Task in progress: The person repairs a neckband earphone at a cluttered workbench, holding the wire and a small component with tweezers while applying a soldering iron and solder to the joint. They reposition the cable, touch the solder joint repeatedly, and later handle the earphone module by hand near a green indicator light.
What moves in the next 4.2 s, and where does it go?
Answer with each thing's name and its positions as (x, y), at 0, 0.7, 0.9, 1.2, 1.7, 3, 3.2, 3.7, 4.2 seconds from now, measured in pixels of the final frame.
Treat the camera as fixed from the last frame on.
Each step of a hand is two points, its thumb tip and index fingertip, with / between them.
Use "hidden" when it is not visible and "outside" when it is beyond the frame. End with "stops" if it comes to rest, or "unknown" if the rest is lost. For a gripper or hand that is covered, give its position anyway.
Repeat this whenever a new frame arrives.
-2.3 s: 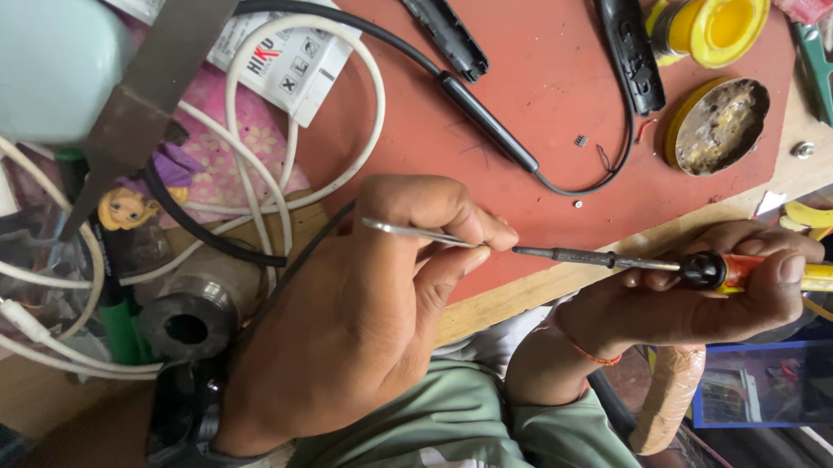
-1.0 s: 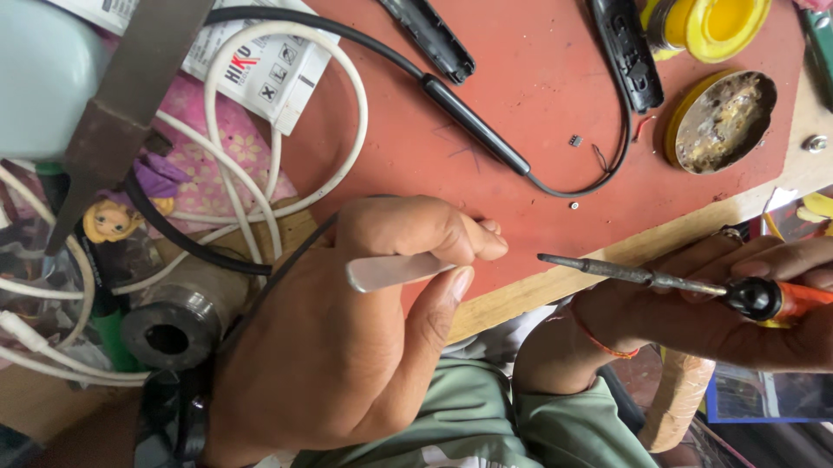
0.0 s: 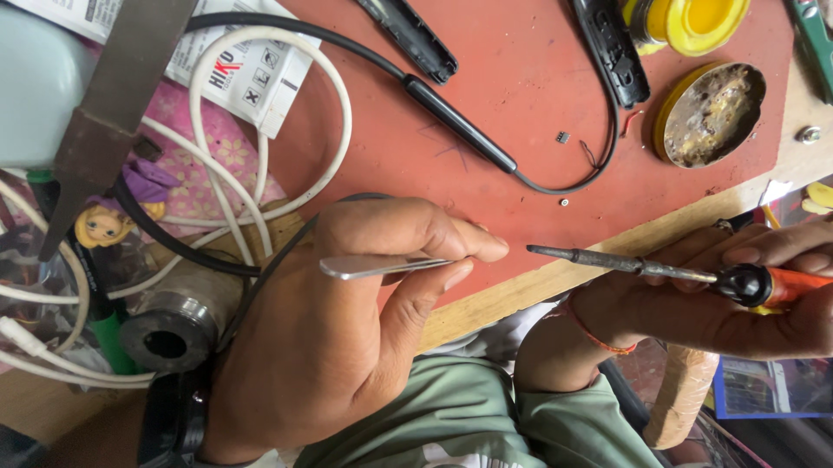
metal tweezers: (388, 265) (355, 209) (332, 202) (313, 196) (315, 193) (277, 198) (273, 202) (261, 214) (276, 210)
soldering iron with yellow and orange handle: (734, 282) (702, 290) (664, 273) (650, 274) (642, 274) (631, 280) (634, 283) (635, 289) (636, 290)
left hand: (456, 269)/(442, 231) (428, 237)/(390, 200) (412, 237)/(369, 184) (394, 231)/(350, 187) (393, 231)/(350, 181) (368, 248)/(233, 137) (368, 250)/(223, 150) (363, 260)/(176, 159) (363, 261)/(254, 155)
right hand: (794, 273)/(760, 257) (760, 292)/(768, 266) (724, 277)/(734, 254) (703, 272)/(710, 259) (677, 258)/(695, 249) (693, 283)/(684, 271) (690, 284)/(687, 275) (685, 288)/(700, 277) (672, 286)/(702, 282)

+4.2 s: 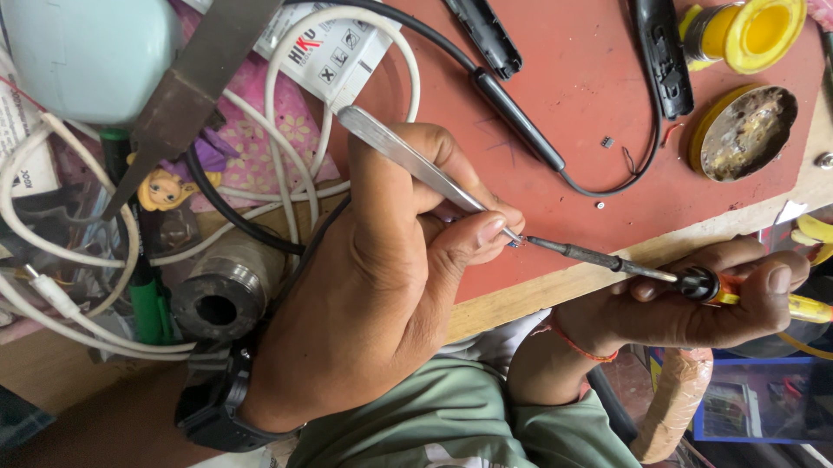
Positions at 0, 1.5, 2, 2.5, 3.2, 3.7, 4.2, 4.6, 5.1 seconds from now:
metal tweezers: (424, 170) (414, 183) (395, 186) (390, 188) (464, 213) (513, 235) (527, 321) (552, 359) (581, 389)
soldering iron with yellow and orange handle: (692, 282) (683, 288) (668, 292) (674, 292) (698, 290) (719, 281) (730, 283) stops
left hand: (486, 225)/(427, 116) (476, 236)/(412, 148) (467, 237)/(400, 179) (463, 244)/(386, 167) (498, 260)/(487, 226) (554, 253)/(550, 222) (554, 296)/(583, 256) (541, 310)/(591, 273) (543, 344)/(588, 295)
right hand: (726, 280)/(761, 275) (772, 304)/(719, 285) (696, 294)/(727, 284) (699, 278)/(740, 285) (773, 304)/(743, 272) (802, 294)/(759, 268) (821, 284)/(764, 266) (809, 289)/(750, 274) (816, 292)/(748, 276)

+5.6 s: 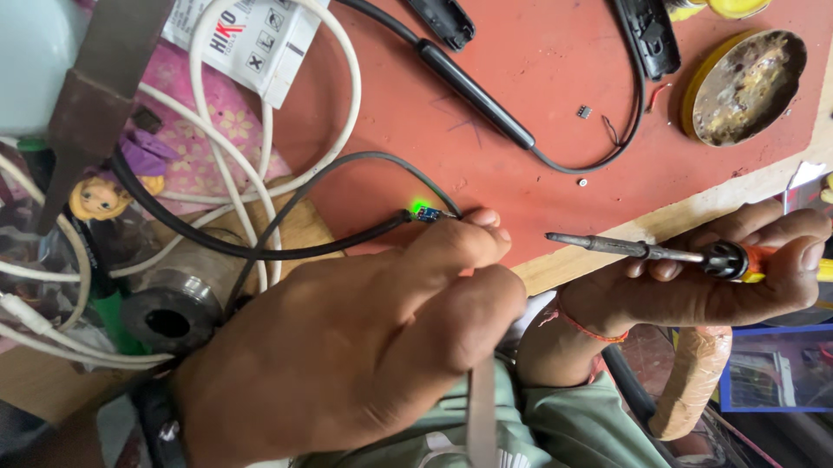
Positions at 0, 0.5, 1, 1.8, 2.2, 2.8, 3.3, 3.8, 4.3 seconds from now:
metal tweezers: (482, 396) (505, 362) (496, 359) (494, 382) (512, 411) (460, 416) (356, 362) (403, 336) (379, 324)
soldering iron with yellow and orange handle: (720, 260) (729, 255) (731, 254) outside outside outside outside (772, 338) (734, 328)
left hand: (467, 335)/(509, 285) (498, 306)/(541, 252) (489, 313)/(529, 265) (536, 320)/(579, 298) (567, 322)/(609, 319) (509, 332)/(553, 366) (399, 363)/(428, 323) (395, 297)/(420, 235) (381, 304)/(381, 253)
right hand: (827, 255)/(746, 241) (831, 241)/(759, 238) (829, 241)/(764, 237) outside outside outside outside (732, 227)/(684, 251) (663, 247)/(635, 278)

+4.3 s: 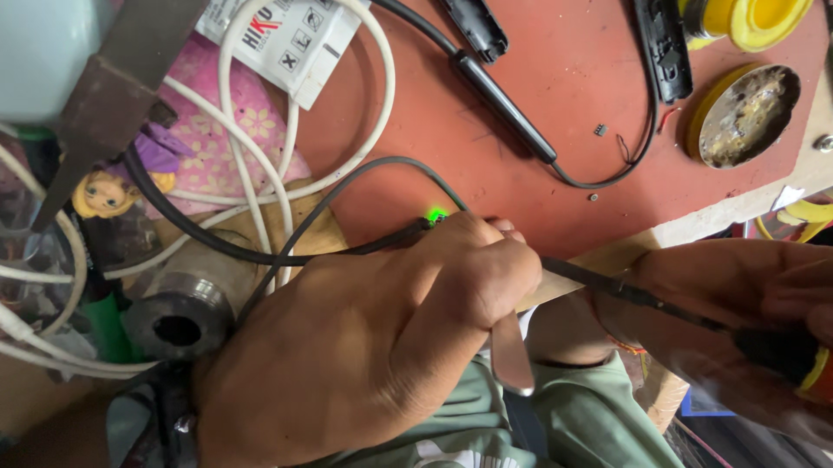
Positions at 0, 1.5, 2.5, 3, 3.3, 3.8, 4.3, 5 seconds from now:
metal tweezers: (509, 344) (485, 312) (494, 330) (505, 360) (568, 391) (579, 381) (574, 374) (565, 392)
soldering iron with yellow and orange handle: (761, 344) (775, 333) (798, 343) (802, 346) (790, 346) (758, 352) (745, 348) (747, 350)
left hand: (492, 323)/(528, 281) (487, 292)/(507, 230) (519, 316)/(528, 258) (519, 324)/(552, 256) (542, 344)/(598, 281) (545, 315)/(582, 290) (549, 319)/(575, 279) (516, 298)/(558, 303)
right hand: (696, 268)/(665, 295) (709, 273)/(662, 300) (734, 300)/(672, 322) (736, 314)/(670, 335) (727, 307)/(660, 329) (726, 306)/(653, 329) (733, 303)/(653, 325) (741, 311)/(651, 332)

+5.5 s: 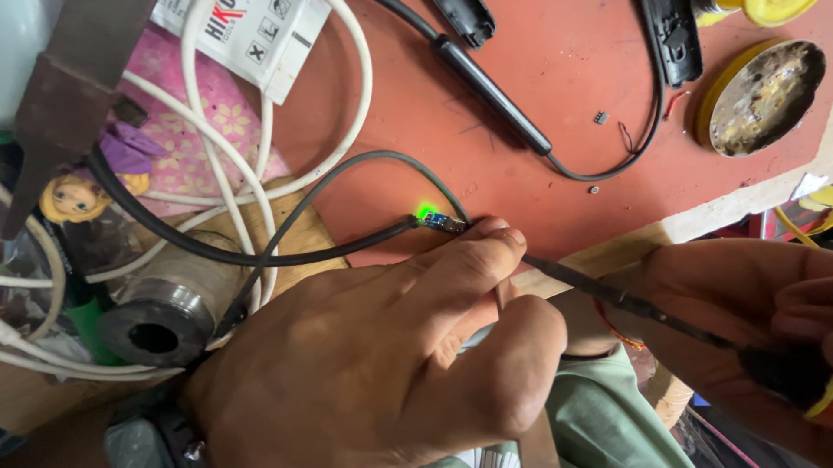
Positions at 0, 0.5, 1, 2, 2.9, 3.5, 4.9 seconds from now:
metal tweezers: (534, 426) (536, 443) (533, 448) (513, 398) (486, 384) (495, 379) (496, 381)
soldering iron with yellow and orange handle: (761, 361) (786, 362) (792, 365) (796, 360) (774, 362) (762, 357) (753, 361)
left hand: (491, 313)/(526, 319) (491, 345)/(527, 328) (490, 394)/(544, 330) (514, 375)/(567, 279) (496, 350)/(539, 282) (488, 346)/(540, 275) (496, 372)/(540, 268)
right hand: (752, 311)/(659, 318) (728, 328)/(665, 317) (699, 317)/(649, 313) (681, 292)/(643, 303) (762, 295)/(659, 309) (767, 307)/(646, 326) (720, 293)/(654, 308)

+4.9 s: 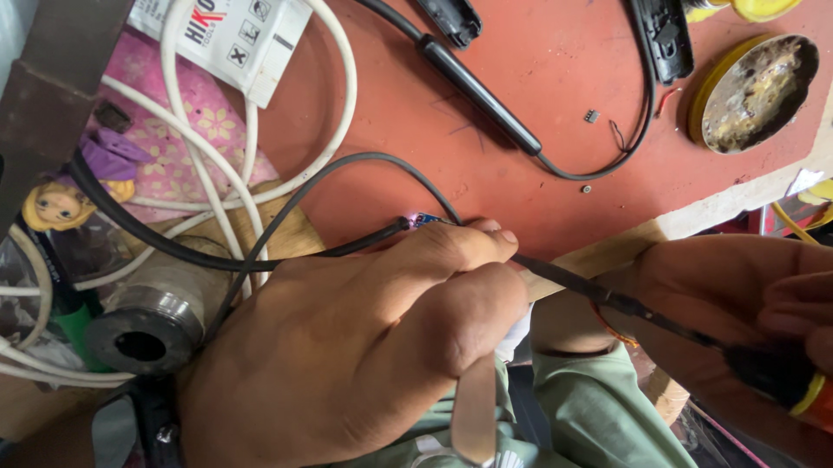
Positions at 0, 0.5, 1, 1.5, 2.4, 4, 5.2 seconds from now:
metal tweezers: (475, 393) (477, 383) (483, 402) (475, 393) (487, 390) hidden outside
soldering iron with yellow and orange handle: (750, 361) (752, 361) (760, 365) (774, 367) (786, 380) hidden hidden
left hand: (478, 382)/(519, 275) (484, 378)/(521, 263) (477, 351)/(529, 279) (479, 337)/(528, 279) (498, 347)/(538, 284) outside unknown
right hand: (715, 293)/(650, 308) (732, 321)/(642, 306) (757, 319)/(645, 317) (753, 331)/(645, 319) (818, 333)/(679, 335) unknown

